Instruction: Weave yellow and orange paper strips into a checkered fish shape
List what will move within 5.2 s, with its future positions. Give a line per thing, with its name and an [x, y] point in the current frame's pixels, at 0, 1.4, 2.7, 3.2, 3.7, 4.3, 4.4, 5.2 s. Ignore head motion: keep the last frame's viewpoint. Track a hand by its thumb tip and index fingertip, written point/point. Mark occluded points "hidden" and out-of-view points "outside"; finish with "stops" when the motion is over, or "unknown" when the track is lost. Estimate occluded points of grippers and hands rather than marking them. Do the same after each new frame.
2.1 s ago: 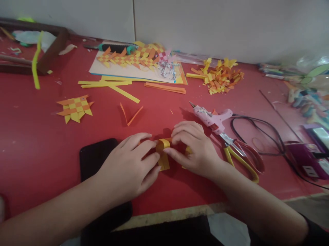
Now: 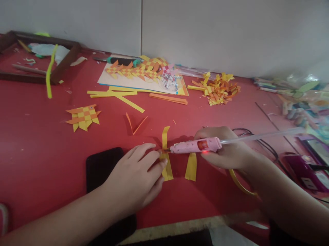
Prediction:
pink hot glue gun: [198, 146] hidden [206, 125] stops
left hand: [162, 174]/[167, 162] [162, 174]/[166, 162] [158, 172]/[162, 164] [154, 173]/[165, 161] [154, 172]/[165, 154] [156, 171]/[165, 154] [156, 172]/[166, 153] [158, 175]/[172, 155]

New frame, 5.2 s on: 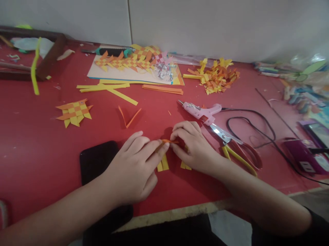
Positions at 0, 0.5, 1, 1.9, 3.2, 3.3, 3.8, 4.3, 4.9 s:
pink hot glue gun: [200, 113] [200, 113] [200, 113] [200, 113] [205, 143] [200, 144] [197, 142] [197, 142] [189, 146]
yellow and orange paper strip weave: [163, 154] [163, 165] [166, 160] [167, 143] stops
left hand: [154, 166]/[167, 146] [156, 145]/[158, 134] [164, 153]/[166, 141] [145, 146]/[157, 146] [152, 164]/[162, 154] stops
right hand: [173, 142]/[173, 143] [175, 149]/[173, 153] [182, 150]/[177, 153] [198, 129]/[187, 122] [208, 143]/[201, 143] [204, 143]/[200, 144] [202, 142]/[202, 144] [202, 142]/[207, 145] [201, 142]/[207, 141]

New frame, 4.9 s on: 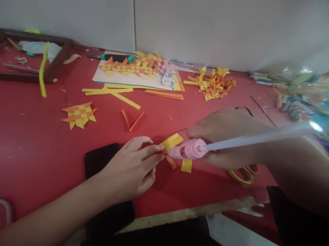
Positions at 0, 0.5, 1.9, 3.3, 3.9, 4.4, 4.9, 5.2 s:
pink hot glue gun: [189, 150] [213, 115] stops
folded yellow paper strip: [187, 164] [187, 164] [189, 152] [169, 166] [174, 167] [177, 158] [169, 147] [166, 152]
left hand: [155, 166]/[165, 156] [154, 166]/[164, 157] [154, 166]/[164, 157] [169, 161]/[166, 168] [167, 159]/[166, 160] [165, 150]/[165, 155] [163, 145]/[164, 142] [163, 150]/[160, 145]
right hand: [200, 146]/[207, 145] [230, 118]/[215, 112] [189, 139]/[197, 131] [171, 156]/[173, 160] [169, 159]/[172, 161] [174, 149]/[175, 152] [172, 154]/[174, 153] [170, 158]/[168, 157]

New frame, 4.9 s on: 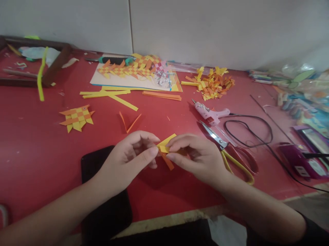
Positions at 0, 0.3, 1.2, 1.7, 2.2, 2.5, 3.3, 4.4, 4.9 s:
folded yellow paper strip: [164, 149] [162, 154] [167, 152] [166, 154] [165, 154] [165, 152] [166, 151] [170, 149] [173, 147]
left hand: [159, 147]/[160, 144] [159, 152]/[156, 147] [156, 165]/[162, 152] [157, 166]/[161, 154] [151, 165]/[161, 156] [152, 164]/[164, 158] [152, 166]/[164, 156] [153, 167]/[163, 159] [154, 170]/[163, 157]
right hand: [168, 156]/[170, 154] [166, 160]/[165, 159] [173, 153]/[167, 156] [172, 152]/[165, 158] [171, 154]/[165, 158] [170, 154]/[165, 159] [175, 151]/[166, 157] [174, 145]/[170, 148] [180, 144]/[172, 141]

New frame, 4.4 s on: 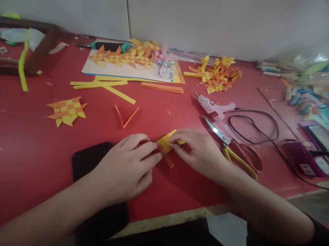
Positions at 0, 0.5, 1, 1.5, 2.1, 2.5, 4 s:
left hand: [152, 165]/[162, 156] [152, 168]/[163, 155] [152, 168]/[164, 153] [152, 168]/[162, 153] [152, 168]/[168, 151] [150, 169]/[166, 153] [165, 137]/[158, 134]
right hand: [174, 142]/[170, 145] [181, 140]/[173, 137] [184, 137]/[178, 136] [177, 160]/[166, 153] [180, 151]/[167, 136] [197, 123]/[191, 111] [175, 144]/[165, 141]

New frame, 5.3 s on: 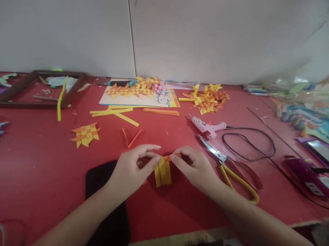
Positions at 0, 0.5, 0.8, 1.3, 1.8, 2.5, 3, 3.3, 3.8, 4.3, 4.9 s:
yellow and orange paper strip weave: [162, 168] [166, 170] [167, 171] [165, 168] [165, 167] [163, 162] [164, 162] [167, 164] [170, 172] [169, 167] [167, 166]
folded yellow paper strip: [167, 171] [170, 173] [170, 175] [170, 172] [170, 169] [166, 165] [165, 162] [167, 166] [174, 175] [171, 169] [168, 167]
left hand: [160, 157]/[159, 149] [162, 168]/[165, 160] [162, 173]/[165, 163] [129, 143]/[128, 143] [152, 159]/[152, 154] [157, 161]/[156, 146] [159, 163]/[163, 153] [162, 168]/[167, 155] [167, 168]/[167, 160] [164, 165]/[164, 157] [161, 164]/[164, 158]
right hand: [172, 155]/[173, 162] [173, 160]/[167, 157] [169, 165]/[164, 161] [171, 165]/[165, 159] [176, 151]/[173, 146] [173, 158]/[174, 158] [174, 166]/[173, 162] [172, 165]/[171, 163] [173, 160]/[171, 164] [171, 164]/[169, 161] [169, 169]/[167, 165]

